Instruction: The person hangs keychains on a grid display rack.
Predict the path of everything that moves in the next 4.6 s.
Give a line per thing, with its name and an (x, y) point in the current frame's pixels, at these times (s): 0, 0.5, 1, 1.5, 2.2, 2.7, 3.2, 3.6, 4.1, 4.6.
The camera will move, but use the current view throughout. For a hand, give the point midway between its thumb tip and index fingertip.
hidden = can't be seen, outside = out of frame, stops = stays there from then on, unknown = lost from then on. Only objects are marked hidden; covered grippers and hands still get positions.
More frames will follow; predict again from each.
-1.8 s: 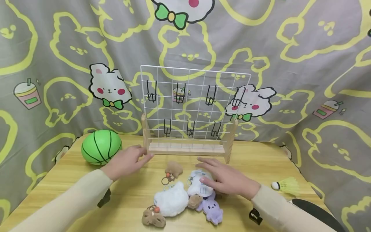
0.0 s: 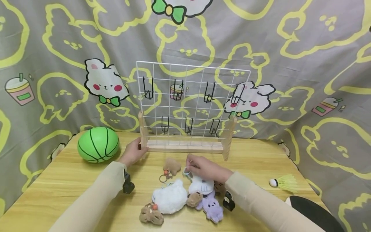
white cat plush keychain: (201, 185) (197, 181) (186, 173) (165, 143) (139, 121) (145, 120) (148, 121) stops
right hand: (188, 169) (193, 160) (186, 148) (172, 119) (146, 95) (149, 98) (152, 105) (160, 119) (162, 150) (162, 176)

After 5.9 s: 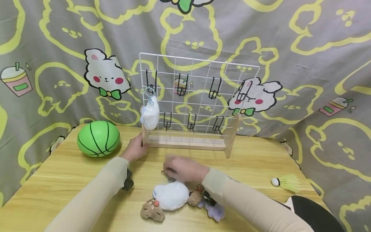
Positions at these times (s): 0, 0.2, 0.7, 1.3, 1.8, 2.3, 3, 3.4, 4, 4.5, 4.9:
brown capybara plush keychain: hidden (173, 174) (174, 167) (179, 145) (180, 120) (180, 116) (179, 115) (180, 114) stops
right hand: (166, 175) (166, 168) (177, 150) (184, 125) (187, 98) (185, 97) (188, 109) (185, 119) (154, 168) (148, 211) (149, 213)

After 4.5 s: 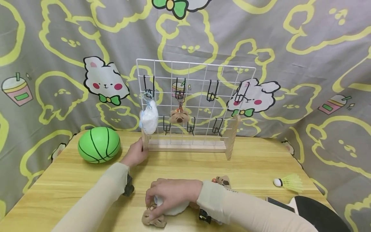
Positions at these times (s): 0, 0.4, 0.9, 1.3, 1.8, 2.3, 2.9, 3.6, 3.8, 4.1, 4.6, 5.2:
brown capybara plush keychain: (154, 218) (153, 220) (154, 219) (152, 221) (151, 220) (151, 220) (147, 210) (164, 197) (174, 183) (194, 159) (216, 126) (211, 119)
right hand: (149, 215) (150, 217) (150, 211) (150, 211) (151, 209) (147, 198) (147, 189) (157, 171) (168, 159) (191, 134) (223, 100) (220, 98)

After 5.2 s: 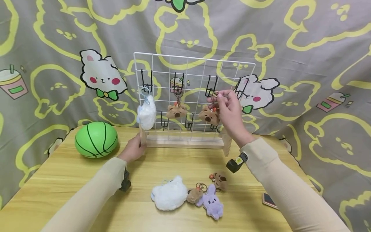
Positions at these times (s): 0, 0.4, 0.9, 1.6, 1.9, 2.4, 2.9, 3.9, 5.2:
white cat plush keychain: (169, 195) (169, 195) (169, 195) (169, 195) (169, 195) (166, 195) (166, 200) (168, 203) (171, 193)
right hand: (218, 94) (221, 98) (220, 113) (181, 158) (168, 176) (165, 183) (165, 185) (165, 185) (169, 168)

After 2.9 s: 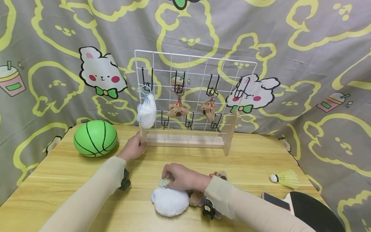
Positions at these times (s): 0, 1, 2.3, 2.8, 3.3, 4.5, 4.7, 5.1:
white cat plush keychain: (170, 200) (170, 203) (170, 193) (182, 170) (195, 154) (239, 124) (241, 121) (239, 118)
right hand: (165, 184) (165, 184) (169, 167) (183, 153) (201, 135) (255, 100) (259, 95) (255, 94)

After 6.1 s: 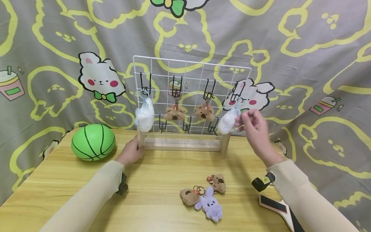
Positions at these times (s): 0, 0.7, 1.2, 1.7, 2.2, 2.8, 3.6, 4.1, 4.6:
brown capybara plush keychain: (190, 197) (190, 197) (190, 197) (189, 197) (189, 196) (189, 195) (184, 172) (176, 163) (163, 155)
right hand: (243, 115) (214, 148) (197, 183) (198, 191) (199, 188) (195, 177) (191, 153) (177, 144) (166, 136)

